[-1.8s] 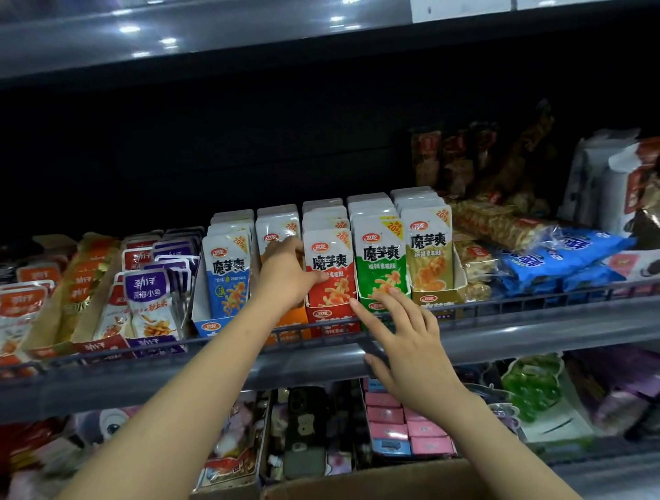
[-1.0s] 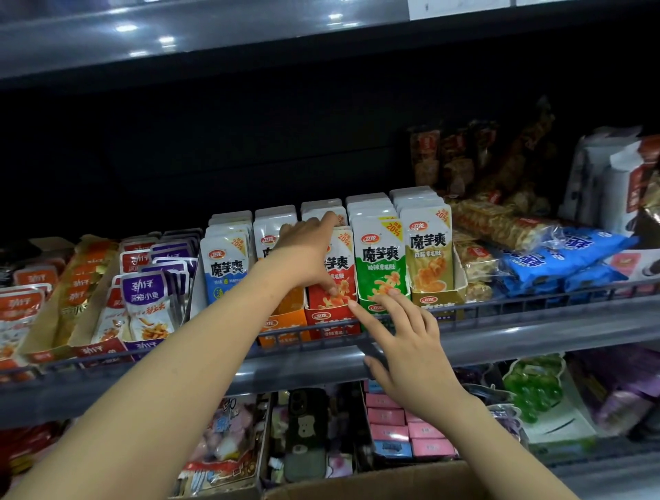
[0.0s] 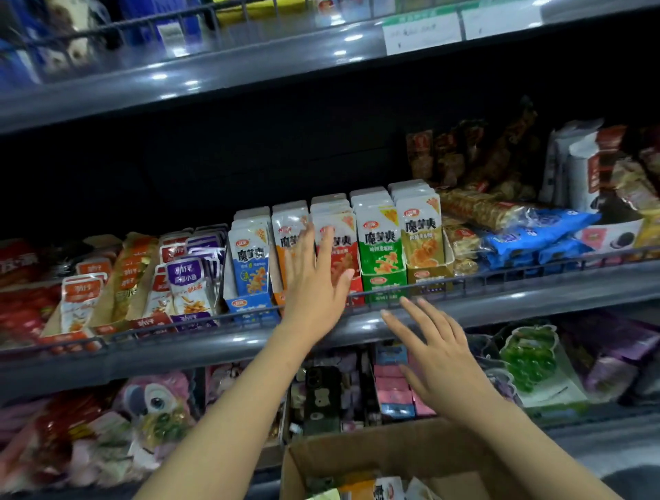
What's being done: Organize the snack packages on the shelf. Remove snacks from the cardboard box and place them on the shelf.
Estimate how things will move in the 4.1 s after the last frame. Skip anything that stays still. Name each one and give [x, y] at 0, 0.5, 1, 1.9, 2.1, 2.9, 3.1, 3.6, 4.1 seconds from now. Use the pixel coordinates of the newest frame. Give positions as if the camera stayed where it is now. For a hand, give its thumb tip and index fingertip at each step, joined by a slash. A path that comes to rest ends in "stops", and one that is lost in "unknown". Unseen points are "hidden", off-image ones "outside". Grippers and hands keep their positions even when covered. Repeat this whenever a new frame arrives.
red konjac snack packet: hidden hidden outside outside outside outside outside [356, 435] [288, 390]
blue konjac snack packet: hidden hidden outside outside outside [260, 209] [469, 497] [411, 404] [325, 330]
open cardboard box: [397, 469] [397, 469] outside outside outside outside [396, 457] stops
left hand: [352, 265]/[327, 221] outside/[436, 466] outside/[418, 499] outside/[435, 491] outside [438, 483]/[436, 465] [420, 460]/[420, 433] [362, 380]/[361, 375] [309, 351]/[311, 336]
right hand: [401, 376]/[386, 312] outside outside outside outside outside/[483, 473] outside [419, 410]/[411, 402] [323, 340]/[322, 331]

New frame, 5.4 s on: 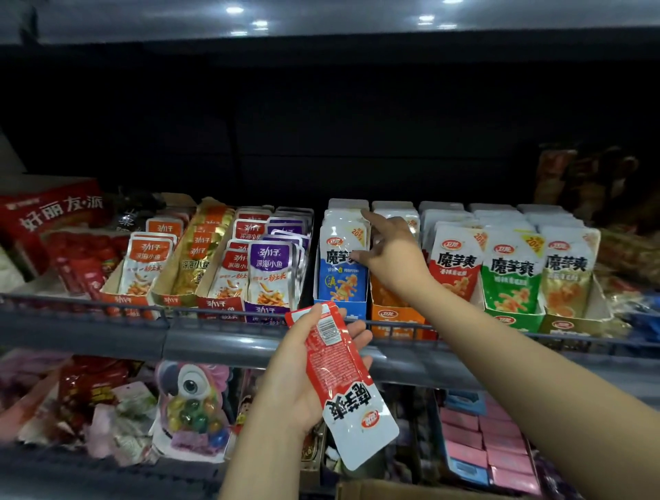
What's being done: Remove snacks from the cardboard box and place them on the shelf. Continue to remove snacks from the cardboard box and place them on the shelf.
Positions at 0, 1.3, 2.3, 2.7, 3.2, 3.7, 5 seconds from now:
red konjac snack packet: [341, 381] [482, 372] [445, 267] [446, 269] [443, 263] stops
open cardboard box: [412, 492] [412, 492] [412, 492] [412, 492] [412, 492] outside outside
left hand: [330, 305]/[356, 316] [493, 391]/[465, 338] [458, 266]/[442, 257] [460, 284]/[419, 247] outside/[535, 498] outside outside
right hand: [350, 251]/[363, 207] [570, 370]/[578, 311] [486, 341]/[480, 295] [496, 361]/[492, 309] outside outside outside

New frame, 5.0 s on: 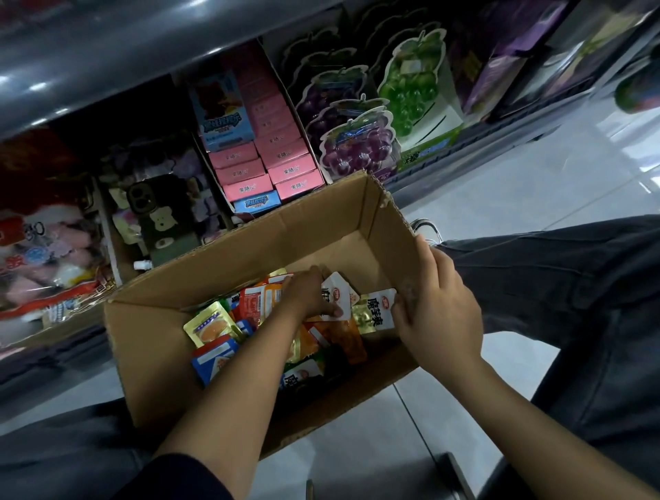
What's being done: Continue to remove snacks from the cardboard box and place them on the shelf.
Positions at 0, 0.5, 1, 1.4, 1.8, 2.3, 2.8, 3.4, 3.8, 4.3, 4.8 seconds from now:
bunch of orange konjac snack packets: [328, 312] [332, 312] [325, 315] [263, 411] [145, 343] [285, 251] [241, 284] [242, 265] [183, 279] [154, 204] outside
open cardboard box: [268, 314] [270, 320] [277, 345] [275, 384] stops
left hand: [343, 311]/[325, 273] [339, 303]/[327, 291] [334, 246]/[327, 252] [301, 243]/[299, 237] [192, 219]/[198, 207] [180, 198]/[192, 197] [206, 200]/[175, 174] [127, 158]/[225, 171] [107, 142]/[210, 137] [151, 150]/[136, 121] outside
right hand: [390, 301]/[416, 241] [392, 304]/[417, 244] [381, 273]/[410, 226] [320, 271]/[326, 266] [336, 148]/[344, 181] [334, 183]/[314, 167] [291, 214]/[272, 202] [279, 207]/[262, 199] [210, 203]/[171, 172] [166, 150]/[153, 70] outside

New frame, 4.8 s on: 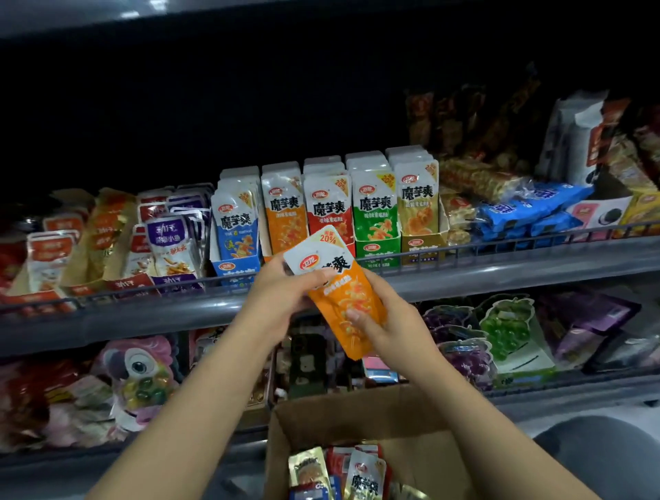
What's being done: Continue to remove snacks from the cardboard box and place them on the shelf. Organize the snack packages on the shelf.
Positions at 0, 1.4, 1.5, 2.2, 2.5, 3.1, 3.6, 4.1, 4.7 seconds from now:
bunch of orange konjac snack packets: [335, 292] [289, 220] [288, 221] [282, 213] stops
gold konjac snack packets: [412, 493] [412, 493] [412, 493] [412, 493] [412, 493] [461, 493] [435, 449] [398, 488] outside
open cardboard box: [376, 454] [376, 454] [376, 454] [376, 454] [389, 480] [387, 463] [389, 469] [386, 476] [386, 480]
left hand: [334, 273]/[322, 255] [284, 206]/[278, 160] [290, 202]/[279, 159] [422, 435]/[420, 412] [422, 480]/[423, 461] outside/[429, 486] [410, 473]/[394, 462] outside/[349, 463] outside/[367, 497]
right hand: [345, 306]/[354, 259] [300, 279]/[305, 245] [303, 282]/[308, 247] [473, 473]/[470, 433] outside/[501, 456] outside/[510, 453] outside/[512, 454] stops

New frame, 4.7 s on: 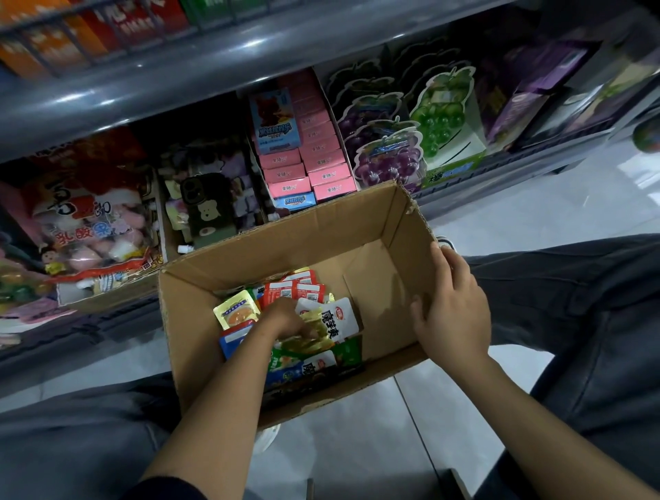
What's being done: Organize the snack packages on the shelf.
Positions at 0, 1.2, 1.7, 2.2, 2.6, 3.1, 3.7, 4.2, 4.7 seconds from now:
gold konjac snack packets: [324, 327] [324, 295] [333, 260] [293, 194] [285, 206] [284, 207] [295, 215] [256, 210] [291, 206]
single orange konjac snack packet: hidden [346, 324] [360, 279] [355, 201] [359, 204] [361, 178] [229, 183] [204, 168] [214, 159]
red konjac snack packet: hidden hidden [300, 312] [269, 282] [289, 304] [293, 296] [279, 310] [263, 297] [288, 288]
open cardboard box: [304, 307] [303, 306] [303, 309] [324, 319] stops
left hand: [313, 332]/[304, 315] [325, 305]/[309, 290] [334, 262]/[317, 248] [302, 200]/[289, 183] [301, 211]/[303, 197] [299, 213]/[305, 199] [308, 207]/[301, 182] [261, 181]/[262, 162] [258, 155]/[270, 141]
right hand: [415, 302]/[434, 248] [416, 302]/[434, 250] [412, 297]/[430, 245] [342, 213]/[355, 174] [321, 221]/[336, 201] [333, 177]/[326, 170] [311, 194]/[319, 188] [378, 105]/[371, 131] [296, 182]/[280, 160]

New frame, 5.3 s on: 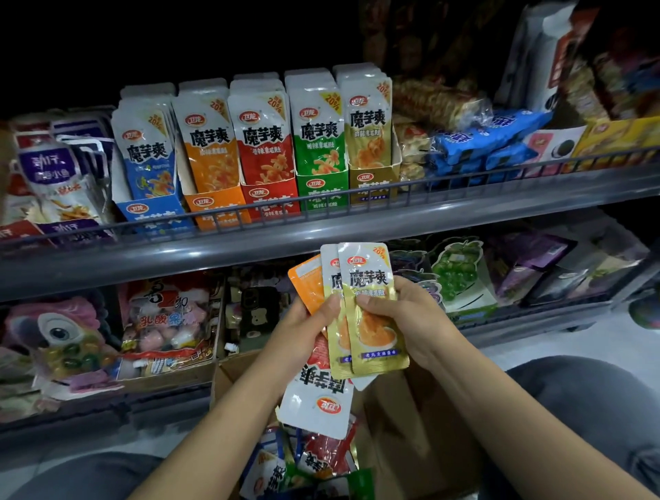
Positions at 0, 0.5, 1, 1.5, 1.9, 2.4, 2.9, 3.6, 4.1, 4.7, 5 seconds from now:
gold konjac snack packets: [367, 307] [384, 233] [391, 85] [370, 135] [370, 131] [365, 121] stops
single orange konjac snack packet: [311, 286] [333, 234] [316, 208] [316, 209] [315, 208] [279, 203] [184, 140] [185, 111] [202, 139] [177, 133] [177, 133]
red konjac snack packet: [320, 383] [331, 312] [313, 273] [312, 272] [310, 273] [272, 262] [219, 241] [198, 235] [198, 234] [235, 233] [259, 214]
left hand: [339, 295]/[343, 284] [346, 238]/[347, 230] [315, 204]/[313, 192] [314, 202]/[312, 194] [315, 203]/[311, 192] [267, 193]/[267, 179] [192, 177]/[189, 161] [173, 172]/[157, 151] [178, 158]/[176, 165] [224, 175]/[226, 167] [195, 159]/[245, 187]
right hand: [354, 302]/[355, 289] [370, 216]/[395, 186] [399, 83]/[411, 47] [373, 123]/[388, 86] [380, 128]/[396, 94] [317, 219]/[293, 193] [209, 111]/[210, 119] [177, 59]/[210, 79] [206, 97]/[211, 89] [244, 183]/[238, 199] [272, 176]/[269, 191]

